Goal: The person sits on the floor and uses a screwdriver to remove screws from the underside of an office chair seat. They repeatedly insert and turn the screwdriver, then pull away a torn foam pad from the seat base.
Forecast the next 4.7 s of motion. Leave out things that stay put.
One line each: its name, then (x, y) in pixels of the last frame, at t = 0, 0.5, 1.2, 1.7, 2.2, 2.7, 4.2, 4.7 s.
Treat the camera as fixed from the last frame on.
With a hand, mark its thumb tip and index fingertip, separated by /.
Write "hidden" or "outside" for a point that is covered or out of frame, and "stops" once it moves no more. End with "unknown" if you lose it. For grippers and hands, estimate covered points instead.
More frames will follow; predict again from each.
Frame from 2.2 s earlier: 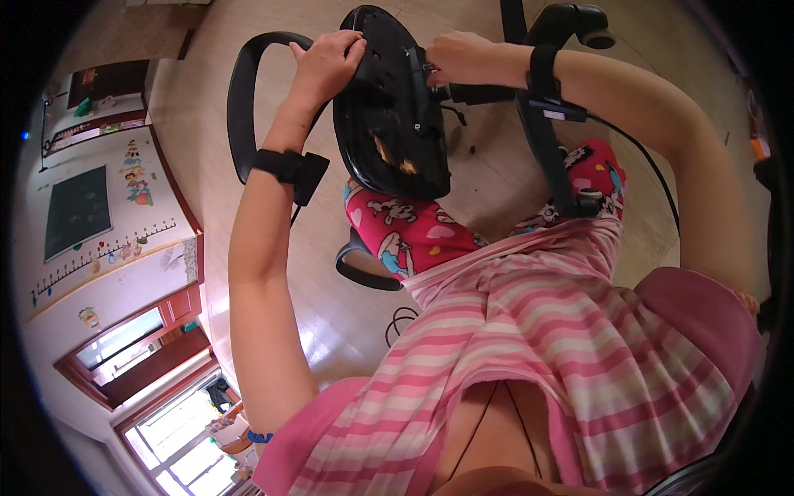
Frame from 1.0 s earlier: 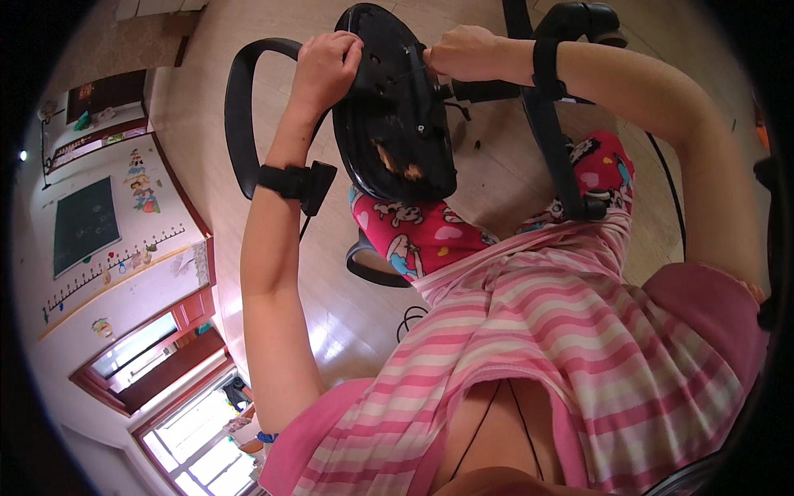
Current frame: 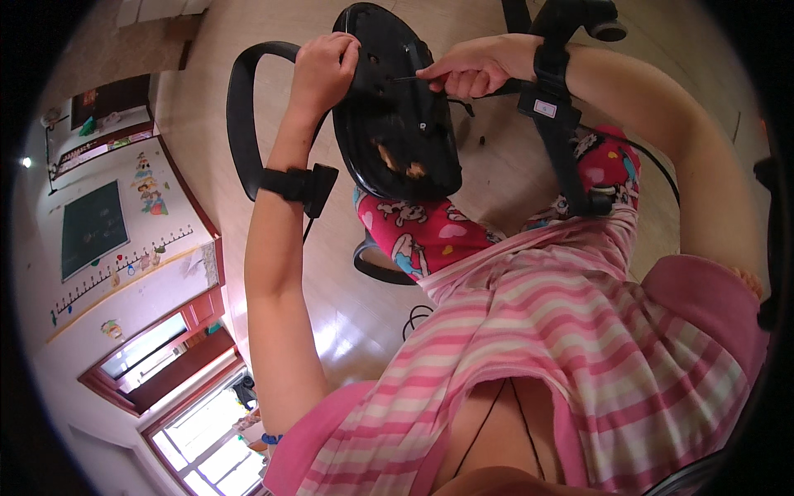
red-handled screwdriver: (426, 77) (427, 71) (430, 65) (423, 58) (436, 66) (445, 51) (431, 60) (418, 59)
black office chair: (428, 99) (428, 98) (429, 96) (429, 96) (429, 96) (426, 97) (421, 95) (412, 83)
left hand: (353, 45)/(356, 45) (354, 45)/(357, 44) (400, 68)/(403, 65) (411, 72)/(408, 67) (383, 37)/(368, 39) (339, 44)/(343, 71) (332, 36)/(342, 38) (324, 47)/(327, 69)
right hand: (421, 80)/(440, 90) (421, 78)/(441, 82) (427, 79)/(441, 78) (443, 66)/(445, 63) (440, 72)/(461, 72) (448, 55)/(467, 43) (433, 59)/(448, 68) (415, 64)/(435, 72)

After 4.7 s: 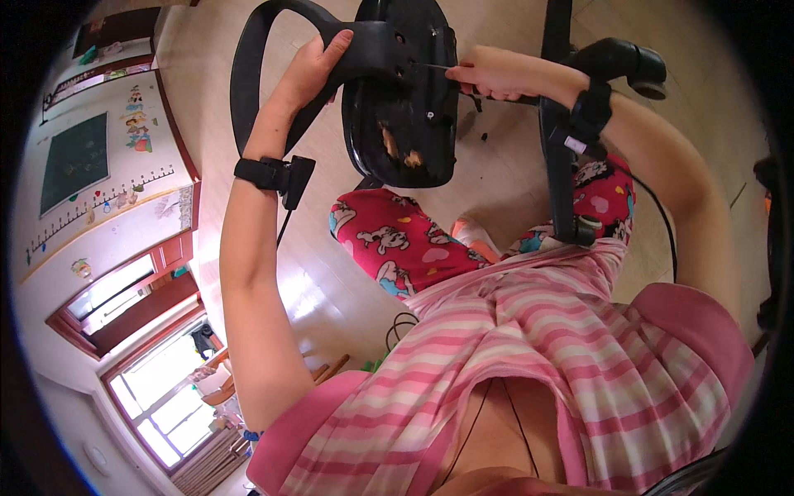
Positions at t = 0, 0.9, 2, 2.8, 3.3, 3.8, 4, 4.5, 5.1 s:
red-handled screwdriver: (452, 68) (443, 70) (448, 72) (459, 84) (460, 66) (477, 86) (469, 86) (476, 83) (471, 77)
black office chair: (437, 91) (441, 98) (443, 102) (447, 104) (448, 99) (455, 105) (447, 107) (447, 107) (435, 124)
left hand: (348, 34)/(346, 56) (338, 42)/(341, 65) (339, 43)/(342, 67) (342, 42)/(345, 67) (346, 44)/(322, 60) (433, 72)/(426, 72) (437, 74)/(434, 70) (446, 72)/(443, 70) (364, 54)/(369, 72)
right hand: (447, 74)/(467, 87) (445, 75)/(467, 67) (443, 69)/(463, 92) (456, 84)/(477, 108) (466, 75)/(484, 66) (452, 88)/(476, 106) (462, 88)/(494, 103) (466, 89)/(497, 99) (471, 83)/(511, 95)

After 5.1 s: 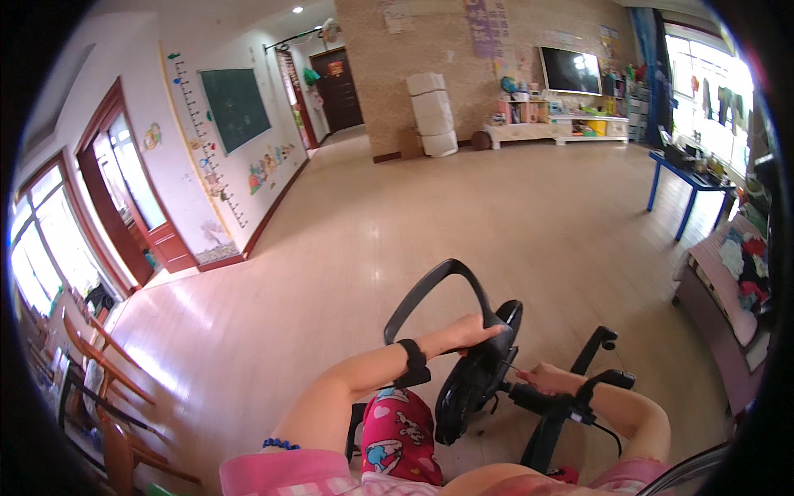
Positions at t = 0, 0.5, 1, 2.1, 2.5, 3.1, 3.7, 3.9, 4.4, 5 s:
left hand: (502, 328)/(488, 337) (502, 326)/(483, 339) (500, 328)/(484, 338) (496, 328)/(475, 338) (492, 327)/(470, 322) (507, 366)/(509, 360) (503, 330)/(475, 331) (503, 331)/(473, 330) (498, 330)/(470, 325) (511, 365)/(510, 362)
right hand: (520, 375)/(535, 391) (524, 365)/(519, 379) (523, 371)/(533, 370) (516, 366)/(519, 383) (521, 375)/(526, 371) (522, 369)/(529, 385) (525, 379)/(534, 377) (514, 374)/(530, 369) (514, 374)/(525, 377) (527, 381)/(535, 380)

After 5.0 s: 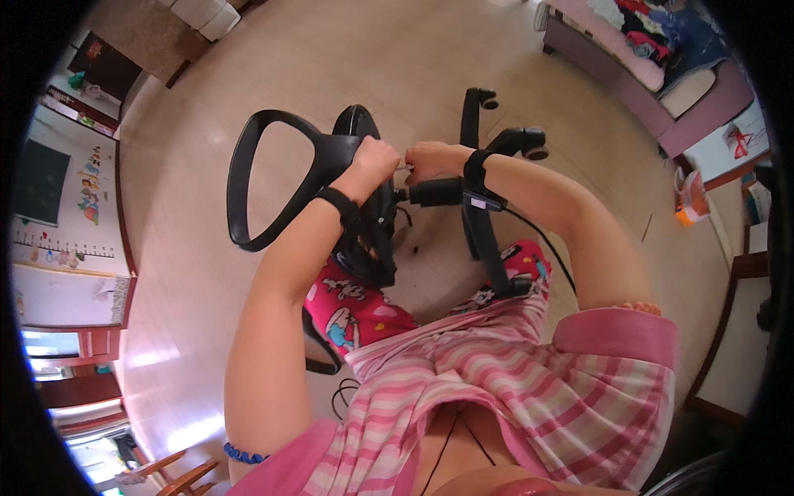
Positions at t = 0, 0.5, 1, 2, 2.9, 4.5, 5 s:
red-handled screwdriver: (407, 167) (406, 173) (411, 160) (420, 160) (419, 167) (422, 160) (418, 152)
left hand: (386, 171)/(382, 169) (376, 172)/(380, 164) (375, 175)/(377, 168) (414, 166)/(418, 165) (410, 180)/(407, 167) (419, 166)/(421, 163) (416, 164)/(414, 149)
right hand: (413, 177)/(421, 172) (413, 177)/(421, 174) (413, 138)/(425, 155) (430, 161)/(423, 146) (437, 159)/(431, 159) (433, 153)/(429, 153) (433, 147)/(426, 154)

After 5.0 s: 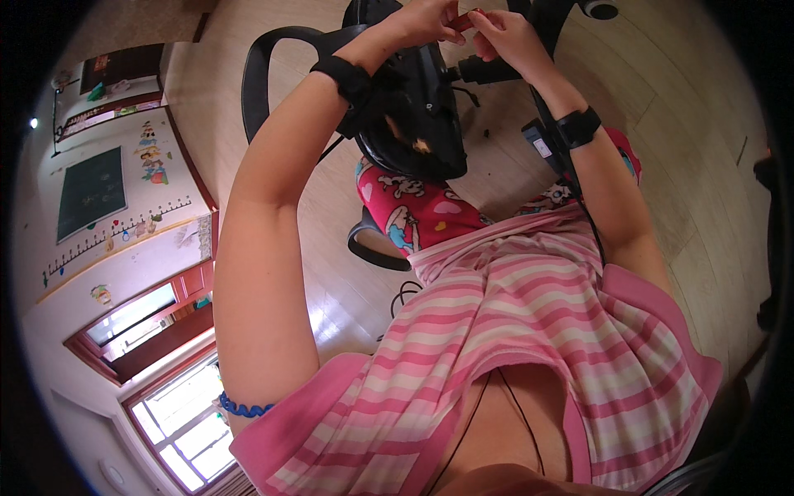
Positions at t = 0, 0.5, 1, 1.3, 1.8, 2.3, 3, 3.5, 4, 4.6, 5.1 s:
red-handled screwdriver: (455, 25) (456, 36) (456, 31) (452, 35) (452, 29) (451, 37) (444, 48) stops
left hand: (458, 39)/(451, 22) (446, 48)/(452, 42) (449, 50)/(451, 40) (448, 47)/(451, 41) (445, 49)/(447, 43) (441, 56)/(440, 46) (375, 31)/(371, 29) (325, 51)/(355, 73) (340, 60)/(354, 85) (329, 56)/(352, 89) (329, 56)/(354, 86)
right hand: (470, 16)/(467, 26) (469, 22)/(460, 26) (467, 23)/(462, 26) (458, 22)/(456, 21) (455, 22)/(451, 19) (461, 27)/(453, 26) (450, 46)/(459, 48) (452, 45)/(454, 35) (447, 43)/(461, 36) (448, 48)/(464, 44) (438, 52)/(458, 47)

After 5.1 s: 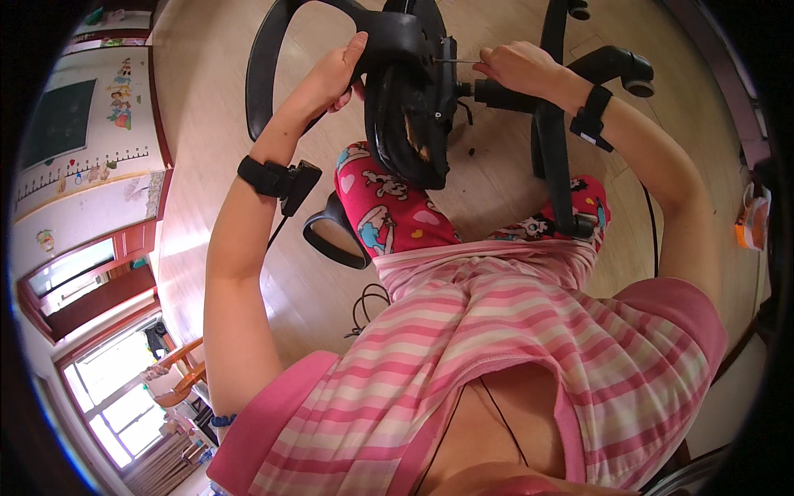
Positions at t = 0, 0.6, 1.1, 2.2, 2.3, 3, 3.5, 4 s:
red-handled screwdriver: (478, 62) (470, 58) (478, 64) (527, 156) (524, 161) stops
left hand: (364, 32)/(373, 72) (412, 26)/outside (441, 66)/(442, 61) (417, 59)/(410, 58) (415, 60)/(405, 58) (413, 59)/(402, 55) (413, 57)/(403, 50) (415, 65)/(404, 53)
right hand: (468, 65)/(486, 66) (473, 60)/(489, 52) (484, 53)/(481, 77) (533, 169)/(541, 168) (529, 173)/(539, 172) stops

